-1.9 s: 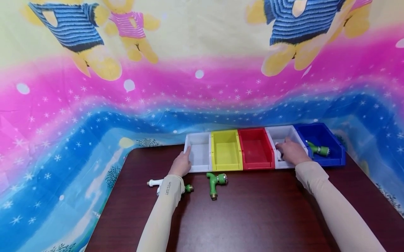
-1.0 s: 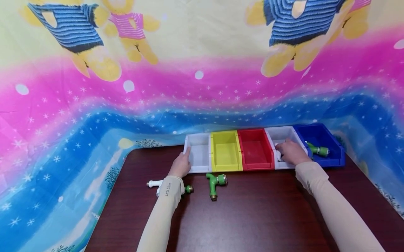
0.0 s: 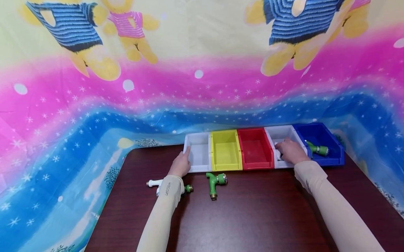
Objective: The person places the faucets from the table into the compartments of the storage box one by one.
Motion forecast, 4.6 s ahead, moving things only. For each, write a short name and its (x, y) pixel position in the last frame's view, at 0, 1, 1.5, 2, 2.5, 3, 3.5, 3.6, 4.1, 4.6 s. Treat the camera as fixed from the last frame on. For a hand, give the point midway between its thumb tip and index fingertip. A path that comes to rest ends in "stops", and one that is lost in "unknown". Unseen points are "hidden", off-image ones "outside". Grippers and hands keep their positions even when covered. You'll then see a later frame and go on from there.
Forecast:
white plastic faucet: (278, 153) (278, 154) (280, 153) (283, 152) (286, 151) stops
right hand: (281, 152) (281, 152) (280, 151) (272, 138) (250, 143) (222, 167) (213, 179) (213, 180) (213, 181) (215, 186)

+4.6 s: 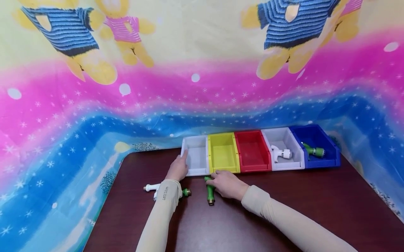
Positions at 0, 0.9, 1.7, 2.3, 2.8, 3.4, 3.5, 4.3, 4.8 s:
green plastic faucet: (210, 188) (219, 172) (238, 152) (247, 148) (249, 147) (249, 149) stops
right hand: (213, 189) (222, 173) (240, 152) (251, 147) (253, 147) (252, 149) (252, 149) (252, 152) (252, 152)

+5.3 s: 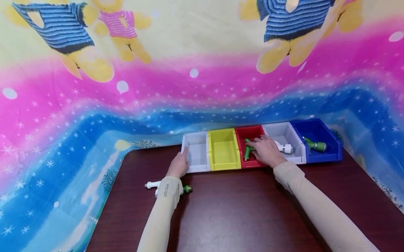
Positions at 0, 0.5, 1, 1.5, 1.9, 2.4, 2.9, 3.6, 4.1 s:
right hand: (252, 148) (252, 149) (252, 150) (252, 151) (252, 151) (252, 151) (251, 152) (250, 142) (272, 130)

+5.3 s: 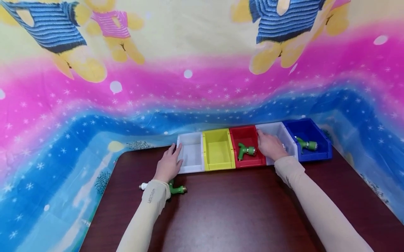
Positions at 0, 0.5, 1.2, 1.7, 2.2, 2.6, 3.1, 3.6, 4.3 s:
green plastic faucet: (175, 189) (175, 189) (174, 188) (175, 186) (181, 178) (186, 175) (188, 180) (189, 179) (186, 173)
left hand: (184, 153) (176, 182) (177, 192) (180, 190) (186, 182) (190, 180) (192, 185) (193, 184) (192, 177)

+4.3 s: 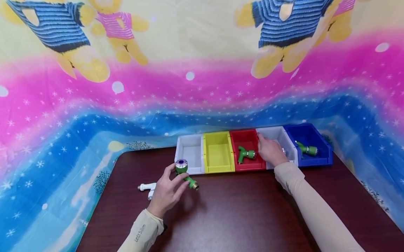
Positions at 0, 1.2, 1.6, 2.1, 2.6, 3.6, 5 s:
green plastic faucet: (185, 176) (180, 177) (184, 178) (179, 174) (187, 172) (206, 151) (223, 148)
left hand: (191, 179) (187, 180) (191, 183) (186, 177) (195, 178) (210, 160) (227, 148)

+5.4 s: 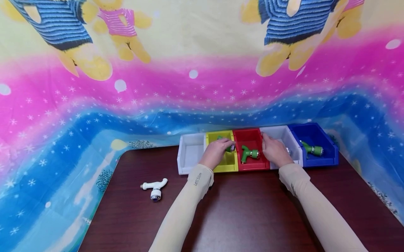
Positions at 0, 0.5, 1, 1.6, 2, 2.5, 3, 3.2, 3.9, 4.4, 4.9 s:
green plastic faucet: (229, 147) (226, 149) (226, 150) (226, 152) (226, 153) (226, 155) (227, 157) stops
left hand: (234, 147) (230, 148) (228, 148) (228, 151) (230, 152) stops

